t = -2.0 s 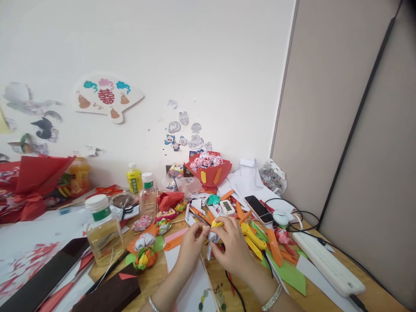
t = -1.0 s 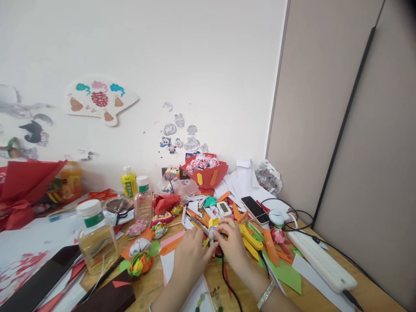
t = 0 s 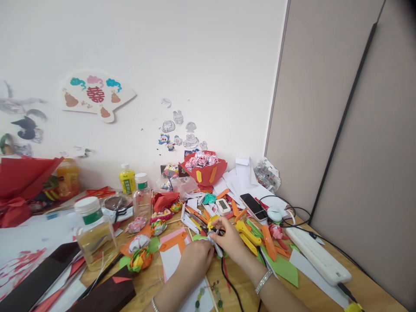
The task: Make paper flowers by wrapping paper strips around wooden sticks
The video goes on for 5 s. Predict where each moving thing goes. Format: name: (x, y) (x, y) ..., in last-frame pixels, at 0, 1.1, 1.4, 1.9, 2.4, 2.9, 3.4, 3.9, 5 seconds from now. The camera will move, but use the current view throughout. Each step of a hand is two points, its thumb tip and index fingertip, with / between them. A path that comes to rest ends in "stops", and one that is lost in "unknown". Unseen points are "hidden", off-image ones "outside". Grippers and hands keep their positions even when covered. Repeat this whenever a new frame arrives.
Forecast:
white and yellow paper flower: (214, 237) (217, 235) (217, 235) (216, 237) (217, 240) (215, 240) (215, 238) (211, 243) (209, 229)
left hand: (210, 247)/(210, 255) (206, 241)/(207, 249) (206, 243)/(207, 249) (208, 243)/(208, 250) (206, 244)/(206, 250) (206, 243)/(207, 250) (207, 236)/(209, 233) (205, 239)/(206, 243) (201, 226)/(200, 230)
right hand: (213, 235)/(212, 226) (217, 233)/(212, 232) (217, 236)/(211, 233) (214, 236)/(210, 236) (209, 244)/(211, 243) (209, 243)/(205, 237) (218, 230)/(217, 236) (209, 241)/(205, 237) (218, 222)/(217, 212)

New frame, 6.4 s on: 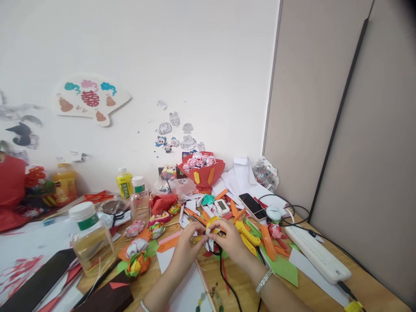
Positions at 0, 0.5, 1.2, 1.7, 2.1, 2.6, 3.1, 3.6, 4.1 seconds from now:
white and yellow paper flower: (210, 244) (209, 244) (210, 245) (209, 245) (209, 248) (209, 253) (210, 256) (210, 260) (207, 251)
left hand: (207, 235)/(205, 233) (207, 236)/(205, 234) (207, 236)/(206, 236) (207, 237)/(206, 235) (208, 239)/(205, 241) (207, 241)/(202, 244) (204, 250)/(205, 247) (204, 255)/(205, 251) (208, 238)/(200, 244)
right hand: (210, 234)/(209, 230) (210, 234)/(210, 230) (210, 235)/(209, 231) (210, 236)/(208, 232) (209, 238)/(209, 234) (209, 241)/(209, 237) (209, 248)/(209, 241) (209, 250)/(207, 249) (207, 241)/(203, 244)

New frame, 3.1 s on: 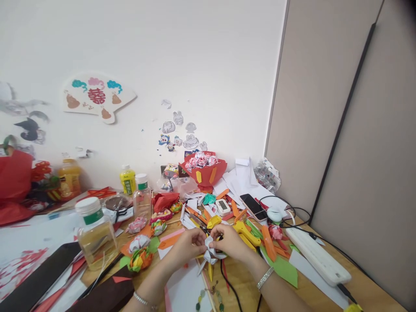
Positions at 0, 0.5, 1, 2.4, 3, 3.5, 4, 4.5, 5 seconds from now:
white and yellow paper flower: (211, 254) (211, 258) (207, 250) (206, 240) (206, 231) (212, 233) (209, 240) stops
left hand: (205, 248)/(206, 246) (205, 253)/(205, 250) (209, 237)/(201, 242) (205, 228)/(200, 236) (204, 225)/(202, 230) (207, 232)/(202, 233) (208, 234)/(203, 229) (208, 232)/(207, 232) (206, 234)/(206, 231)
right hand: (210, 246)/(210, 240) (210, 249)/(207, 248) (208, 240)/(204, 242) (205, 252)/(201, 229) (214, 228)/(214, 215) (214, 222)/(217, 220) (209, 232)/(210, 229) stops

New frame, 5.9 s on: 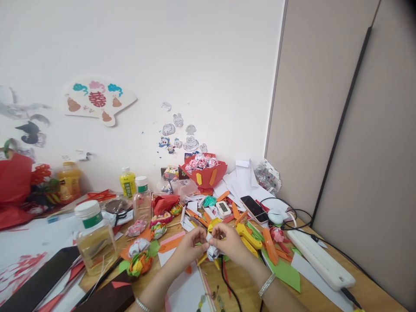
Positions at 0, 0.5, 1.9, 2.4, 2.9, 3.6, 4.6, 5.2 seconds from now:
left hand: (212, 243)/(207, 242) (208, 242)/(205, 245) (208, 253)/(207, 257) (210, 254)/(210, 252) (211, 241)/(206, 247) (209, 239)/(204, 244) (206, 236)/(202, 242) (208, 235)/(200, 240)
right hand: (212, 241)/(212, 238) (211, 244)/(211, 239) (213, 248)/(210, 245) (215, 246)/(210, 251) (213, 245)/(207, 251) (218, 249)/(205, 250) (216, 246)/(200, 244) (213, 243)/(200, 242)

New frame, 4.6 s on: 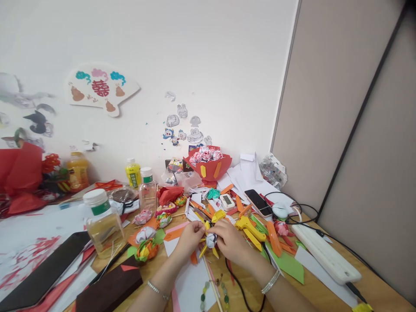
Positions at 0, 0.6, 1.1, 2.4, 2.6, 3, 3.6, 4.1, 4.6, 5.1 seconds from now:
white and yellow paper flower: (211, 241) (211, 240) (210, 238) (211, 228) (209, 224) (217, 233) (213, 239) stops
left hand: (210, 226)/(206, 232) (212, 226)/(204, 230) (210, 222)/(203, 228) (207, 217)/(203, 223) (205, 215)/(201, 220) (211, 226)/(208, 220) (214, 227)/(211, 228) stops
right hand: (219, 236)/(205, 234) (217, 233)/(205, 232) (218, 232)/(205, 231) (224, 221)/(219, 213) (219, 219)/(221, 216) (219, 222)/(217, 215) (218, 226)/(213, 223) (220, 230)/(214, 224) (218, 227)/(214, 224) (217, 229)/(215, 227)

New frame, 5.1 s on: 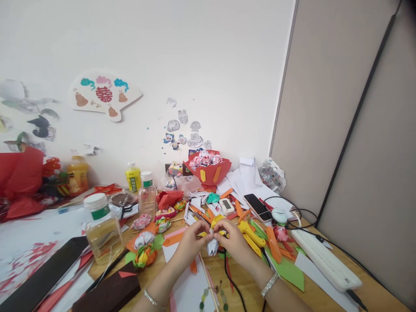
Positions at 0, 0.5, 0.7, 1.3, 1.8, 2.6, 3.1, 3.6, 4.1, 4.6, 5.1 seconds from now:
white and yellow paper flower: (213, 247) (214, 251) (217, 255) (217, 254) (216, 261) (213, 258) (213, 256) (215, 257) (214, 248) (210, 243) (207, 241)
left hand: (215, 234)/(210, 234) (217, 239)/(210, 242) (218, 242)/(209, 245) (211, 246)/(210, 246) (208, 252)/(210, 253) (214, 241)/(207, 244) (214, 241)/(207, 241) (214, 239)/(210, 241) (209, 240)/(206, 237) (206, 225)/(204, 231) (204, 222)/(202, 227)
right hand: (216, 234)/(214, 232) (215, 238)/(214, 235) (215, 241)/(216, 240) (219, 241)/(217, 241) (219, 249)/(214, 249) (215, 244)/(212, 249) (215, 246)/(210, 245) (213, 245)/(211, 245) (215, 241)/(212, 243) (211, 239)/(205, 236) (209, 245)/(203, 233)

